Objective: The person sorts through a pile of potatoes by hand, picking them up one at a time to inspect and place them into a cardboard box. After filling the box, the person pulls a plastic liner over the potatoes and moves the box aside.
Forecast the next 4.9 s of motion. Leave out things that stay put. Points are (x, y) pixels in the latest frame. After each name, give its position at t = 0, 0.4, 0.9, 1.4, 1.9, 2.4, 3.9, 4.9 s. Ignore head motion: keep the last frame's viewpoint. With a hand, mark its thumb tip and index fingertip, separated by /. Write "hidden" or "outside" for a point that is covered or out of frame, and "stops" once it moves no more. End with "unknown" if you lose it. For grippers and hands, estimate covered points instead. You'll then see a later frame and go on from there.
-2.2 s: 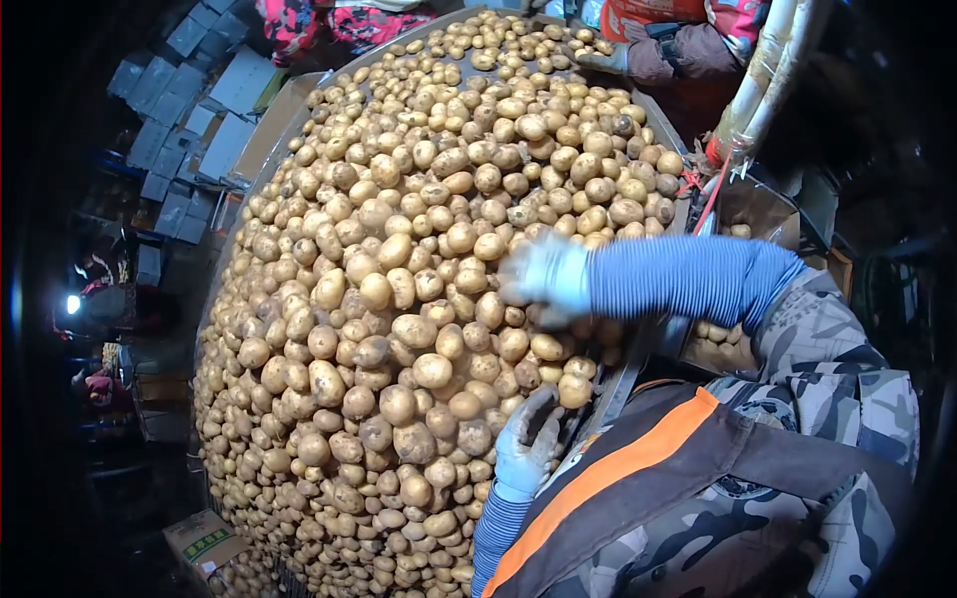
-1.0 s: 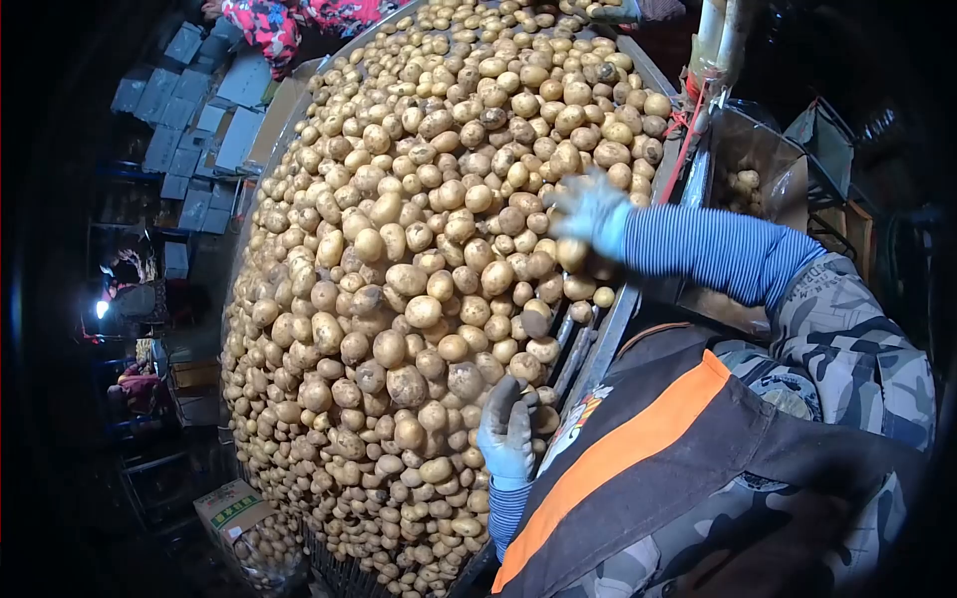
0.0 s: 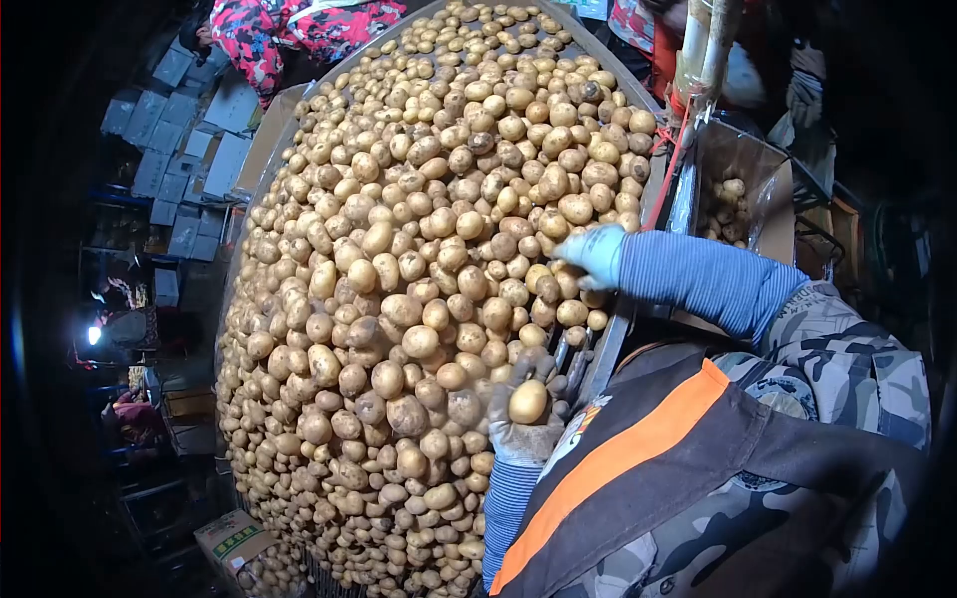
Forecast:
smooth yellow potato: (528, 401) (540, 408) (527, 409) (521, 405) (460, 472) (505, 495) (478, 483) (624, 440)
brownish oval potato: hidden (548, 302) (525, 362) (487, 388) (418, 476) (469, 488) (440, 469) (610, 405)
yellow oval potato: hidden hidden hidden (530, 354) (547, 332) hidden (479, 446) (651, 404)
large round potato: hidden hidden hidden hidden hidden (556, 342) (494, 441) (709, 368)
left hand: (487, 386)/(524, 362) (517, 386)/(521, 349) (505, 395)/(507, 352) (485, 395)/(485, 359) (458, 432)/(457, 404) (463, 487)/(458, 458) (433, 471)/(440, 439) (601, 404)/(617, 380)
right hand: (581, 295)/(557, 263) (558, 319)/(548, 285) (546, 204)/(535, 180) (436, 291)/(409, 265) (590, 346)/(547, 317) (571, 353)/(557, 331) (509, 441)/(475, 408) (735, 332)/(700, 332)

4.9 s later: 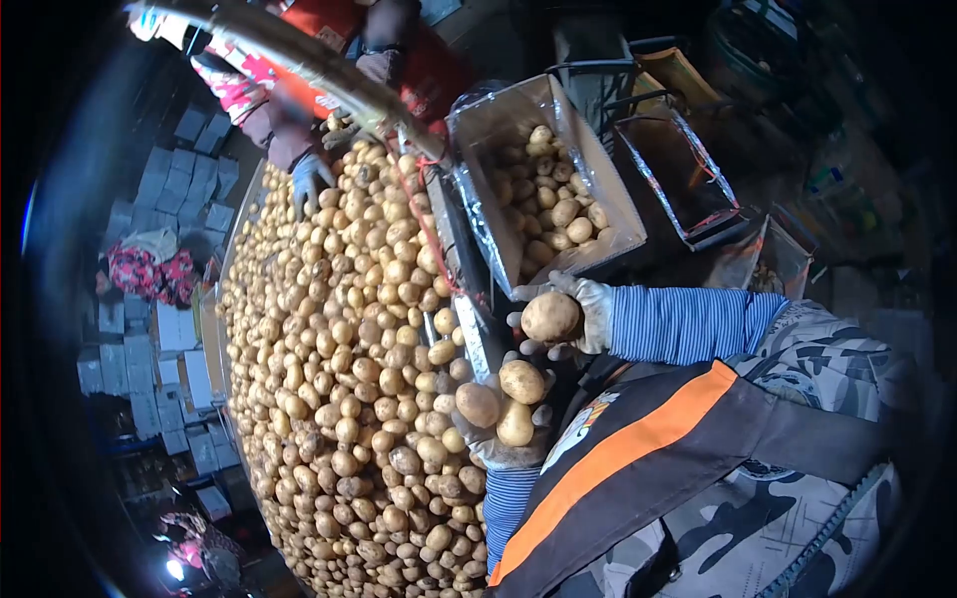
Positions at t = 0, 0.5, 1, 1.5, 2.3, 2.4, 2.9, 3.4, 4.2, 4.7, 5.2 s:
smooth yellow potato: (516, 425) (565, 265) hidden hidden hidden hidden hidden hidden hidden hidden hidden
brownish oval potato: (478, 404) (535, 231) hidden hidden hidden hidden hidden hidden hidden hidden hidden
yellow oval potato: (522, 381) (574, 226) hidden hidden hidden hidden hidden hidden hidden hidden hidden
large round potato: (550, 317) (702, 262) (721, 219) hidden hidden hidden hidden hidden hidden hidden hidden
clear plastic liner: (580, 157) (580, 157) (580, 157) (580, 157) (582, 162) (583, 159) (584, 178) (574, 202) (567, 173) (548, 189) (572, 123)
open cardboard box: (544, 187) (544, 187) (544, 187) (544, 187) (539, 174) (541, 171) (542, 178) (521, 194) (539, 192) stops
left hand: (463, 407)/(477, 380) (537, 239)/(548, 227) (561, 270)/(566, 259) (470, 343)/(474, 324) (555, 192)/(546, 178) (567, 182)/(558, 169) (557, 147)/(543, 139) (613, 77)/(570, 53) (590, 213)/(587, 203) (553, 223)/(553, 218) (578, 148)/(585, 152)
right hand: (548, 270)/(517, 295) (702, 225)/(692, 233) (724, 181)/(702, 184) (653, 167)/(648, 142) (615, 189)/(616, 188) (612, 192)/(613, 194) (591, 204)/(596, 203) (584, 203)/(579, 201) (576, 187)/(577, 187) (547, 145)/(541, 143) (556, 77)/(554, 77)

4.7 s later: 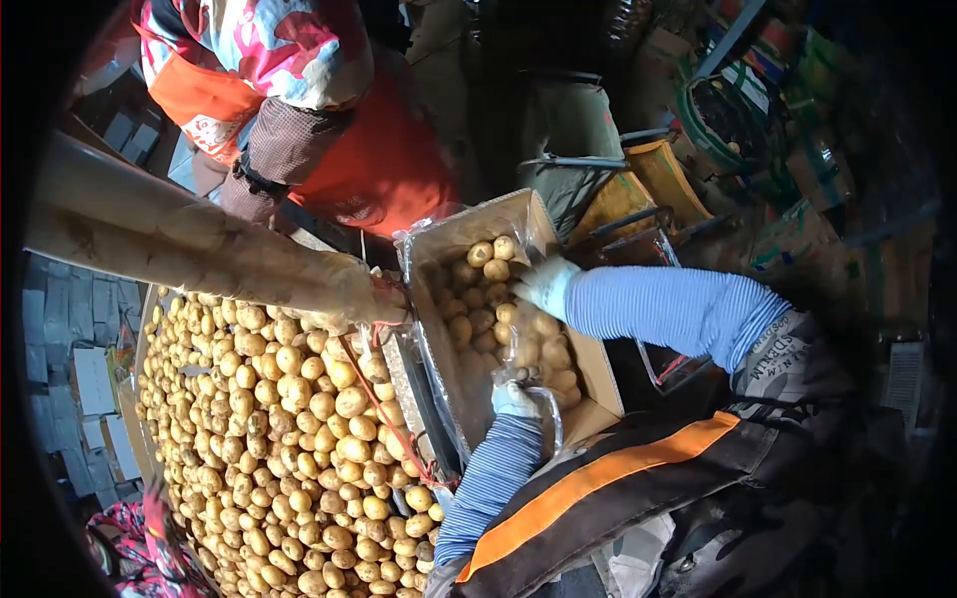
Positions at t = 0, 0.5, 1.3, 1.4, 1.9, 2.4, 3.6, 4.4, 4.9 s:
clear plastic liner: (523, 336) (577, 286) (591, 313) (591, 319) (606, 353) (584, 343) (574, 282) (582, 308) (586, 316)
left hand: (527, 375)/(527, 370) (595, 349)/(597, 343) (645, 398)/(642, 394) (671, 414)/(680, 404) (529, 505)/(522, 499) (434, 272)/(418, 270) (496, 256)/(478, 233) (414, 227)/(426, 223) (439, 283)/(453, 280)
right hand: (533, 291)/(522, 282) (567, 215)/(561, 211) (612, 248)/(600, 238) (619, 251)/(602, 235) (658, 361)/(657, 358) (544, 239)/(554, 212) (550, 146)/(545, 144) (539, 194)/(536, 196) (539, 208)/(537, 209)

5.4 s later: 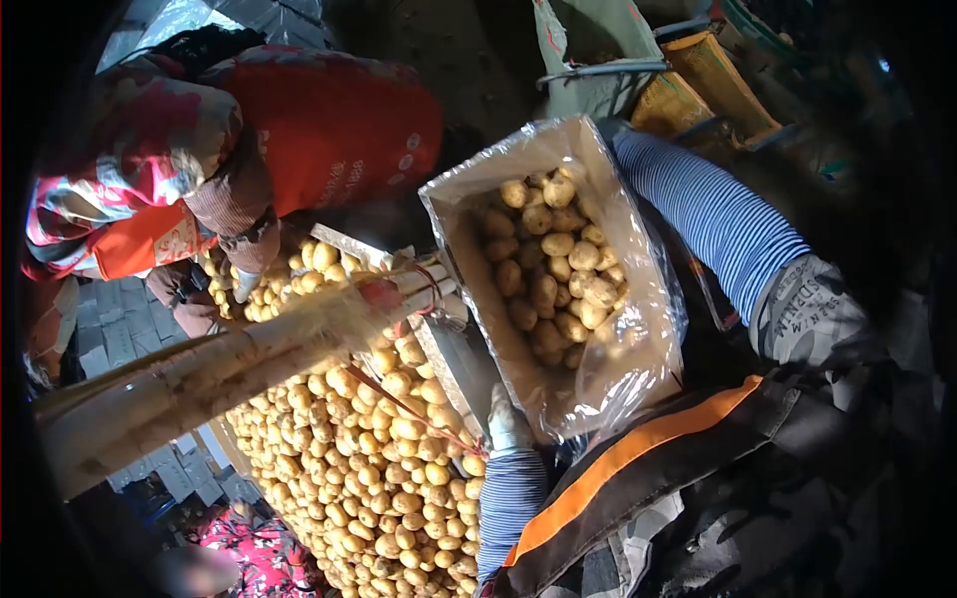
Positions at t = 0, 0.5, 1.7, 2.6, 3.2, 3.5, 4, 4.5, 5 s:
clear plastic liner: (636, 262) (646, 298) (631, 260) (620, 231) stops
left hand: (524, 387)/(522, 379) (555, 447)/(550, 432) (541, 431)/(547, 418) (448, 515)/(427, 500) (336, 433)/(318, 428) (303, 392)/(289, 394) (301, 466)/(297, 473) (320, 441)/(310, 440) (328, 466)/(308, 463)
right hand: (582, 137)/(575, 127) (674, 376)/(667, 296) (657, 357)/(649, 351) (523, 507)/(517, 501) (474, 501)/(474, 493) (473, 502)/(468, 493) stops

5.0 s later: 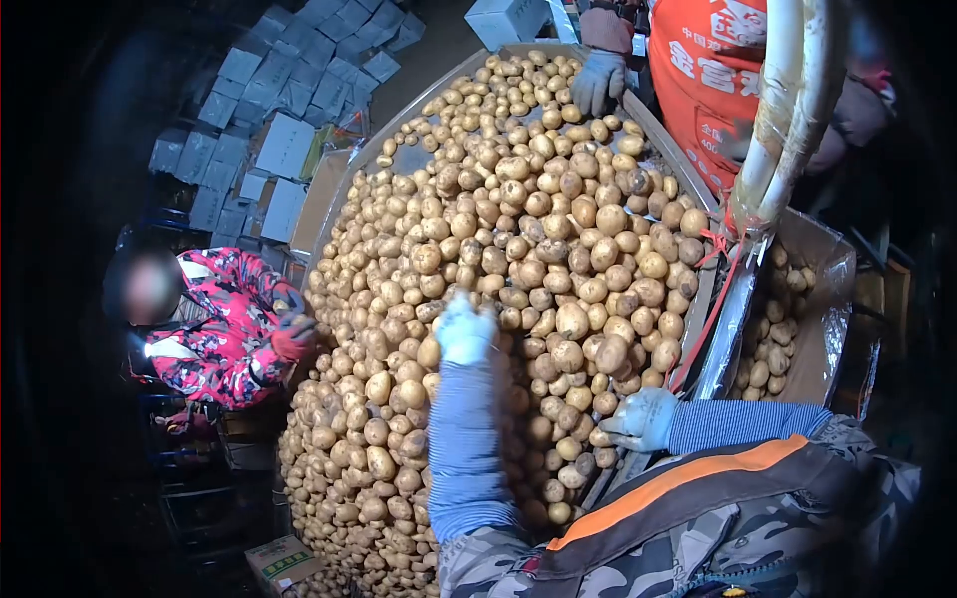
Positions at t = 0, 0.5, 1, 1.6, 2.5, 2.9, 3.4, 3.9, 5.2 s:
large yellow potato: hidden hidden (628, 417) (707, 426) (834, 411) (828, 412) (820, 394) (812, 463) hidden
small dirty potato: hidden hidden hidden hidden (742, 446) (721, 442) (715, 455) (726, 462) hidden
left hand: (488, 303)/(460, 284) (475, 289)/(468, 271) (504, 319)/(500, 291) (590, 325)/(576, 291) (751, 436)/(753, 422) (734, 424)/(738, 414) (724, 454)/(724, 432) (731, 446)/(735, 443) (734, 486)/(733, 458)
right hand: (614, 439)/(613, 428) (611, 439)/(614, 428) (623, 388)/(604, 396) (711, 394)/(689, 372) (846, 377)/(829, 370) (860, 370)/(843, 363) (843, 380)/(833, 366) (830, 447)/(816, 433) (836, 478)/(846, 458)

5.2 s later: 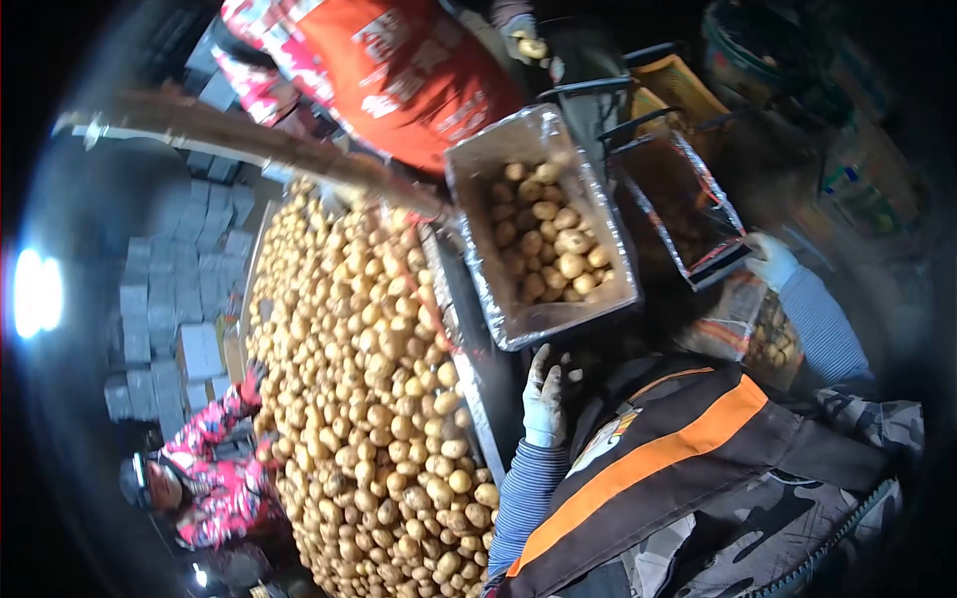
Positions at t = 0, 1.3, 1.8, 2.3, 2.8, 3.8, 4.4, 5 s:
brown round potato: hidden hidden (407, 462) (401, 468) (398, 467) (402, 462) (424, 423) (441, 442)
pale round potato: hidden hidden hidden hidden hidden (337, 352) (474, 421) (479, 274)
left hand: (557, 367)/(548, 347) (414, 480)/(423, 457) (391, 471)/(402, 448) (387, 475)/(395, 454) (383, 475)/(395, 456) (391, 475)/(392, 451) (431, 434)/(415, 419) (424, 430)/(440, 415)
right hand: (746, 269)/(741, 245) (430, 421)/(414, 407) (378, 347)/(368, 352) (328, 333)/(310, 323) (314, 327)/(306, 316) (341, 363)/(331, 350) (423, 398)/(429, 418) (473, 266)/(463, 257)

